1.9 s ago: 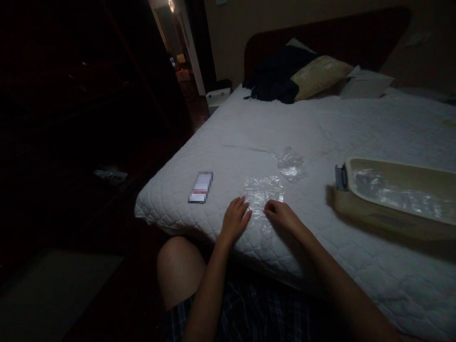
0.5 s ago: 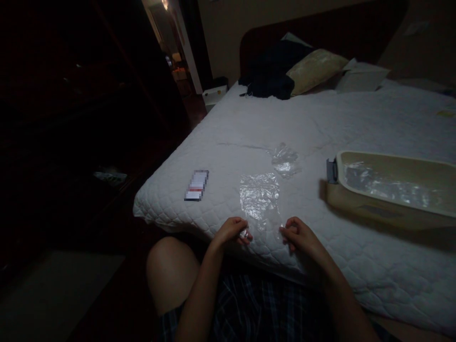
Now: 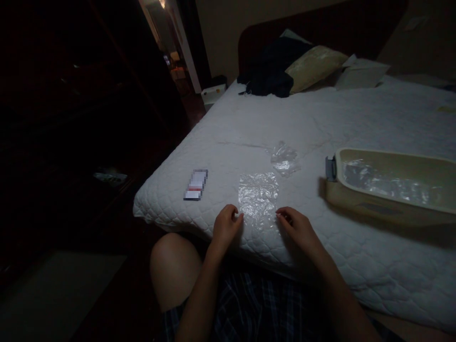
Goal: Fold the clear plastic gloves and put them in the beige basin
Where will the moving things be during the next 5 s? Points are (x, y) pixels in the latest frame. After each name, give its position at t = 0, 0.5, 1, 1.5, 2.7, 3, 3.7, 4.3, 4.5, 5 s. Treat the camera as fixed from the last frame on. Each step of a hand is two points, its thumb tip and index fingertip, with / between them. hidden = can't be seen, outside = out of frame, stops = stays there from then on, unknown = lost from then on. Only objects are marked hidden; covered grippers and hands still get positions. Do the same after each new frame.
left hand: (242, 215)/(239, 217) (241, 200)/(241, 202) (242, 186)/(241, 190) (242, 188)/(242, 187) (237, 184)/(241, 184) (243, 190)/(241, 184) (231, 189)/(232, 193) (240, 200)/(239, 201) stops
right hand: (279, 216)/(276, 215) (280, 201)/(278, 200) (276, 186)/(277, 189) (277, 187)/(276, 186) (280, 189)/(277, 186) (276, 189)/(276, 186) (282, 188)/(283, 192) (277, 201)/(277, 204) (275, 201)/(275, 202) (274, 200)/(274, 197)

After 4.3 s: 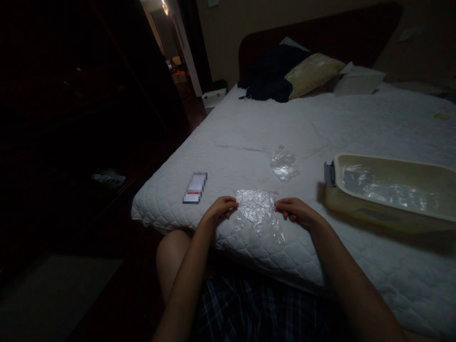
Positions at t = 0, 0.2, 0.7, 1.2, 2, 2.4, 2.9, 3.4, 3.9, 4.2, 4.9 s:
left hand: (239, 204)/(238, 204) (239, 204)/(238, 203) (240, 203)/(238, 203) (239, 204)/(238, 202) (236, 206)/(237, 204) (232, 207)/(237, 201) (251, 216)/(250, 216) (240, 210)/(239, 212) (242, 213)/(239, 210) (242, 205)/(238, 202) (243, 210)/(241, 208)
right hand: (276, 205)/(276, 208) (274, 205)/(274, 206) (273, 204)/(273, 201) (274, 202)/(274, 201) (278, 205)/(275, 203) (278, 200)/(275, 198) (260, 214)/(261, 213) (276, 209)/(281, 215) (275, 211)/(278, 209) (276, 202)/(279, 201) (281, 211)/(281, 212)

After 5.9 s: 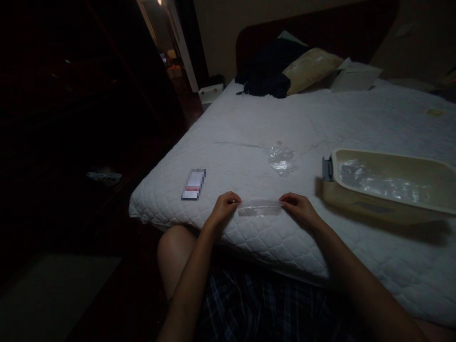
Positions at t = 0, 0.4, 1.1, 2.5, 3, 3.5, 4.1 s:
left hand: (236, 205)/(241, 203) (237, 204)/(242, 205) (249, 212)/(250, 212) (245, 224)/(250, 226) (239, 211)/(245, 206) (245, 210)/(248, 208) (246, 210)/(249, 208)
right hand: (281, 203)/(281, 202) (287, 206)/(281, 203) (267, 206)/(265, 207) (264, 198)/(259, 196) (268, 206)/(262, 202) (267, 209)/(258, 204) (266, 208)/(257, 204)

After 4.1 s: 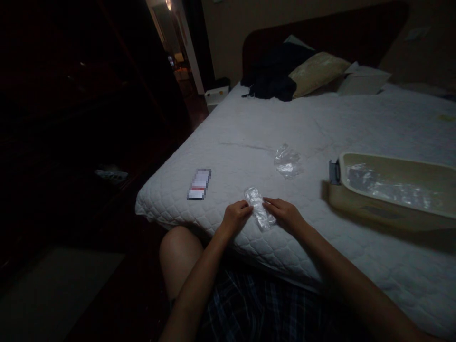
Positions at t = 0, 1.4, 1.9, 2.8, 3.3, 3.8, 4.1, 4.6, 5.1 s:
clear plastic glove: (259, 208) (257, 199) (253, 198) (250, 197) (253, 196) (259, 202) (262, 206) (266, 210) (339, 188)
left hand: (251, 211)/(254, 210) (251, 204)/(251, 211) (250, 205)/(249, 208) (246, 208)/(252, 200) (248, 204)/(252, 200) (252, 204)/(254, 204) (257, 206)/(256, 206) (263, 207)/(262, 205) (261, 201)/(259, 204)
right hand: (271, 210)/(262, 205) (264, 203)/(265, 206) (261, 199)/(261, 200) (259, 198)/(257, 197) (266, 196)/(262, 194) (265, 202)/(269, 189) (266, 206)/(268, 194) (272, 206)/(273, 206) (347, 184)/(348, 184)

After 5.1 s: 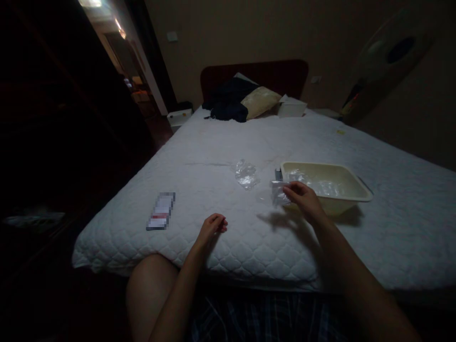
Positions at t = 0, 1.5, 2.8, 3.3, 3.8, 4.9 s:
clear plastic glove: (280, 193) (291, 181) hidden hidden hidden hidden
clear plastic glove: (246, 177) (246, 177) (246, 177) (246, 178) (249, 187) (225, 211)
left hand: (224, 217)/(224, 220) (227, 216)/(226, 220) (226, 216)/(226, 220) (225, 217)/(225, 220) (224, 216)/(225, 220) (215, 216)/(220, 214)
right hand: (283, 189)/(286, 189) (297, 188)/(291, 182) (269, 164)/(266, 159) (245, 194)/(243, 189) (247, 200)/(246, 199) (236, 209)/(237, 210)

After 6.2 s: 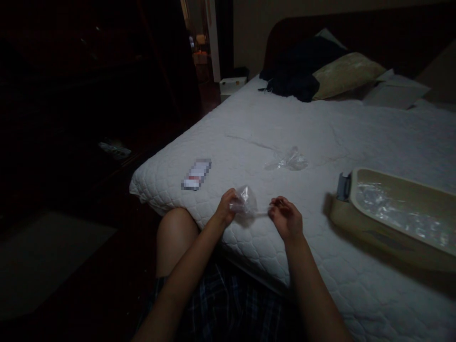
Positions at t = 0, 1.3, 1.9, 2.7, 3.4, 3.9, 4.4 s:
clear plastic glove: (246, 202) (264, 227) (249, 202) (260, 206) (257, 221) (255, 234) (254, 220)
left hand: (239, 194)/(235, 198) (265, 216)/(262, 213) (246, 193)/(246, 197) (244, 191)/(245, 197) (248, 196)/(254, 199) (258, 207)/(254, 209) (247, 190)/(245, 195)
right hand: (283, 200)/(280, 200) (273, 202)/(274, 204) (291, 198)/(277, 198) (280, 199)/(279, 200) unknown

